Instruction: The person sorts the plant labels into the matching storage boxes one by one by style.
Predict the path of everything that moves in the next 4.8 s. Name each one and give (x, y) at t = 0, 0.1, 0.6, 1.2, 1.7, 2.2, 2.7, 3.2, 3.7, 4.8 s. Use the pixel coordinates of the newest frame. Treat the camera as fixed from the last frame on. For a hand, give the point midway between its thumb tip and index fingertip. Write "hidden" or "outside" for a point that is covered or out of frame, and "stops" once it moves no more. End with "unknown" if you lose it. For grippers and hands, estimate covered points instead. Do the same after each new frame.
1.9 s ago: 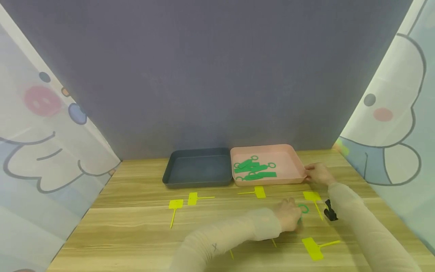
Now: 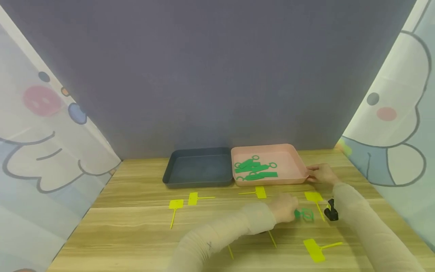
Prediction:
green ring-top plant label: (297, 215) (296, 206) (286, 184) (280, 171) (283, 169) (283, 173) (283, 174) (281, 175) (281, 174) (275, 176)
left hand: (297, 219) (295, 211) (285, 188) (280, 174) (285, 173) (284, 179) (284, 179) (282, 179) (283, 178) (271, 179)

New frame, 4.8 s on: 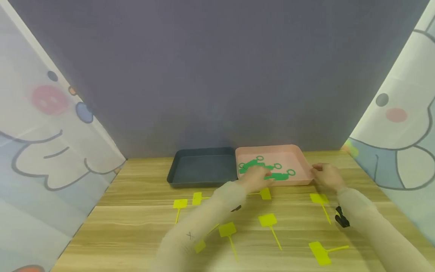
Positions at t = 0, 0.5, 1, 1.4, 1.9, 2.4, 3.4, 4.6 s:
yellow T-shaped plant label: (321, 202) (321, 202) (321, 202) (321, 202) (321, 202) (321, 202) (321, 202) (312, 203)
left hand: (276, 181) (246, 192) (191, 168) (170, 165) (165, 175) stops
right hand: (316, 170) (316, 168) (317, 174) (321, 185) (324, 193) (327, 200) (329, 216) (330, 217)

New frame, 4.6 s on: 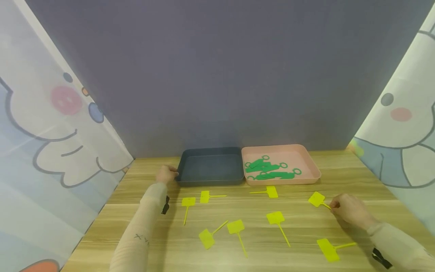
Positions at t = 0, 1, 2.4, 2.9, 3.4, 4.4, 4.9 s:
yellow T-shaped plant label: (319, 201) (311, 197) (266, 177) (247, 176) (233, 171) (217, 168) (221, 171)
right hand: (337, 214) (330, 207) (281, 187) (263, 180) (251, 176) (224, 173) (229, 176)

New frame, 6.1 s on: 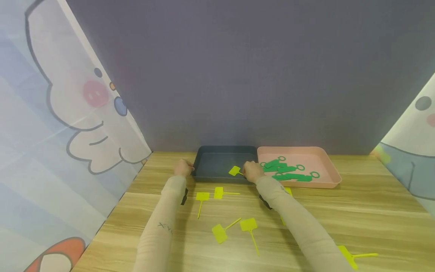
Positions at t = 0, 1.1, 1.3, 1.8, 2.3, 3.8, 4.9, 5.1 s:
right hand: (245, 175) (242, 174) (243, 173) (248, 171) (256, 171) (336, 229) (361, 262) (363, 264)

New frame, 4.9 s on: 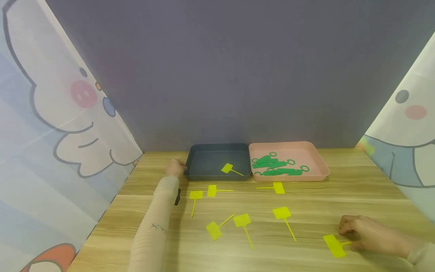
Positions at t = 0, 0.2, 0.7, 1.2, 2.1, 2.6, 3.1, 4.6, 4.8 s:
yellow T-shaped plant label: (338, 246) (338, 246) (337, 243) (337, 242) (330, 235) (325, 230) (305, 215) (252, 181) (245, 177)
right hand: (349, 250) (351, 252) (351, 251) (351, 251) (348, 248) (344, 242) (326, 224) (265, 184) (259, 181)

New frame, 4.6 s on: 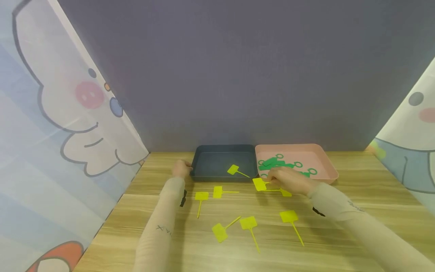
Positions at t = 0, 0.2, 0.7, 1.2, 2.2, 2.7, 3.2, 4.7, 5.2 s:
yellow T-shaped plant label: (262, 184) (254, 180) (242, 171) (238, 164) (238, 162) (238, 163) (240, 162) (244, 163) (244, 163)
right hand: (272, 186) (266, 183) (252, 173) (246, 167) (245, 168) (244, 169) (245, 167) (246, 166) (250, 168)

